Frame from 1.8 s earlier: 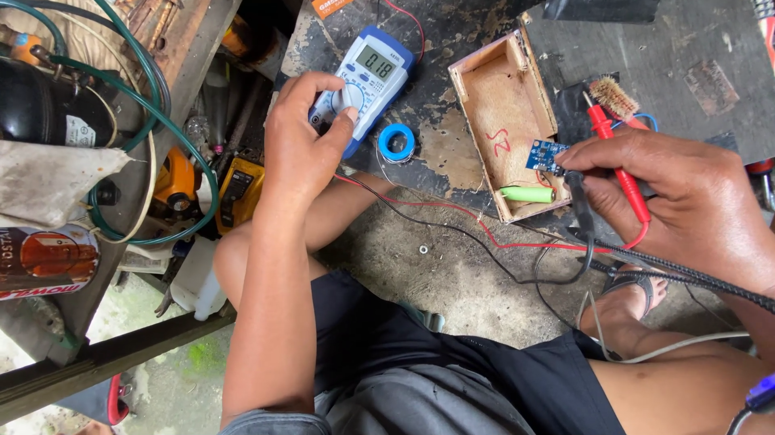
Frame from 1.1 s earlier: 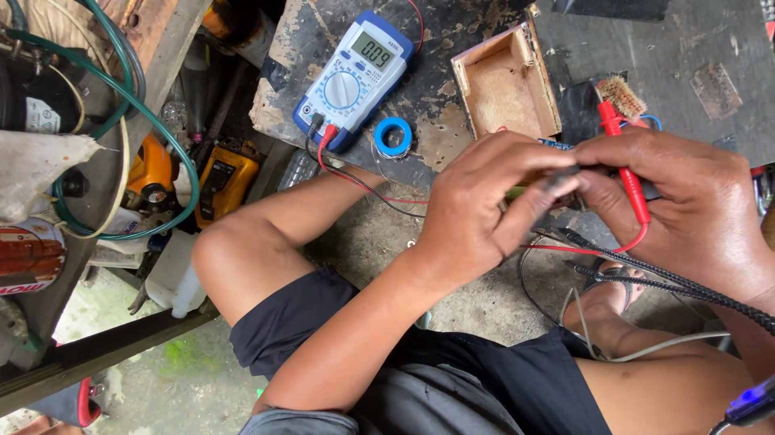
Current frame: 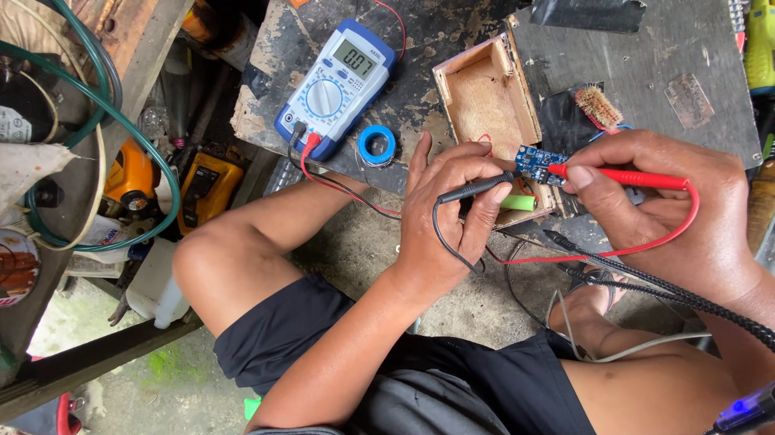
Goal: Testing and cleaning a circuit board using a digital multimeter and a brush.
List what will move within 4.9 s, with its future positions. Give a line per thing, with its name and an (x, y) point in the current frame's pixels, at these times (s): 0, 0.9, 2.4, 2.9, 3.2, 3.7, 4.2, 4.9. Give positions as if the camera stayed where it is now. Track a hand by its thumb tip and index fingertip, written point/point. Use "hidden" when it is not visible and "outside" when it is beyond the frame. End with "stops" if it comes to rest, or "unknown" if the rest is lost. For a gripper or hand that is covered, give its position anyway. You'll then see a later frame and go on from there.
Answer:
black test probe: (476, 187) (485, 183) (484, 182) (481, 179) stops

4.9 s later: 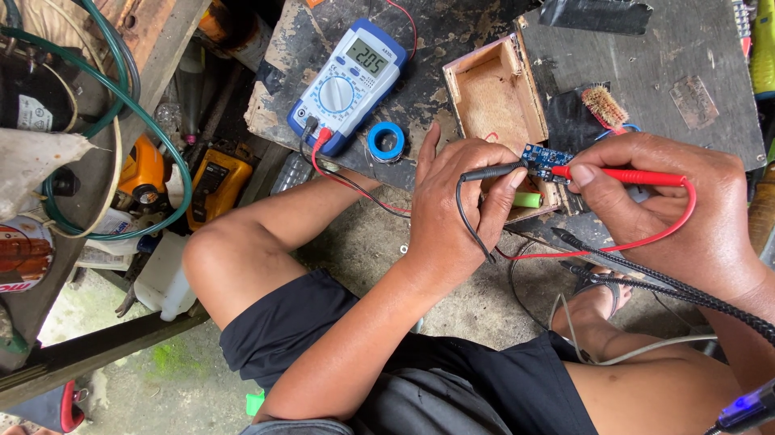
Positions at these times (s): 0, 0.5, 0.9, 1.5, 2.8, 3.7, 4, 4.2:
small blue circuit board: (546, 163) (547, 163) (546, 163) (545, 161) (546, 162) (567, 163) stops
red test probe: (620, 176) (623, 175) (624, 171) (621, 171) (632, 173) (673, 197) (653, 196) (649, 197)
black test probe: (493, 170) (491, 172) (491, 173) (490, 172) (488, 171) (499, 186) (505, 190) (504, 190)
left hand: (520, 176)/(512, 169) (518, 176)/(510, 171) (520, 178)/(511, 176) (521, 179)/(511, 173) (520, 177)/(510, 172) (537, 186)/(523, 179) (538, 193)/(527, 184) (536, 193)/(527, 185)
right hand: (585, 177)/(587, 168) (587, 176)/(588, 167) (584, 173)/(587, 162) (587, 174)/(588, 163) (596, 171)/(597, 162) (630, 192)/(642, 180) (617, 196)/(617, 179) (612, 200)/(610, 185)

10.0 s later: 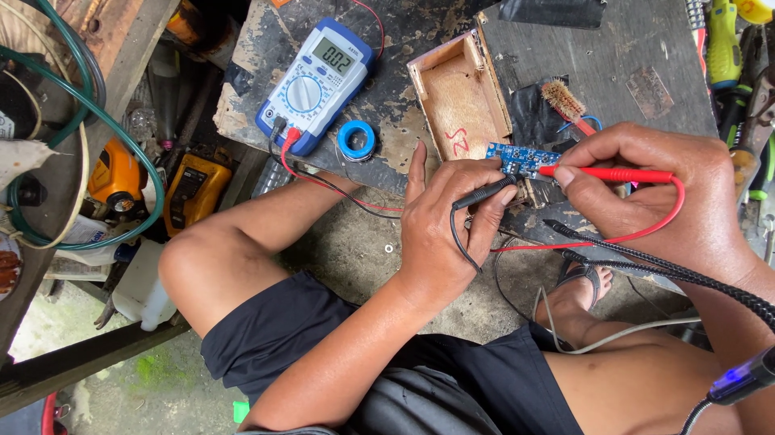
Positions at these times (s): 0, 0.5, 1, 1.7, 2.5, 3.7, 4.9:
black test probe: (483, 193) (484, 202) (492, 209) stops
left hand: (510, 195)/(501, 186) (512, 199)/(504, 187) (514, 208)/(508, 189) stops

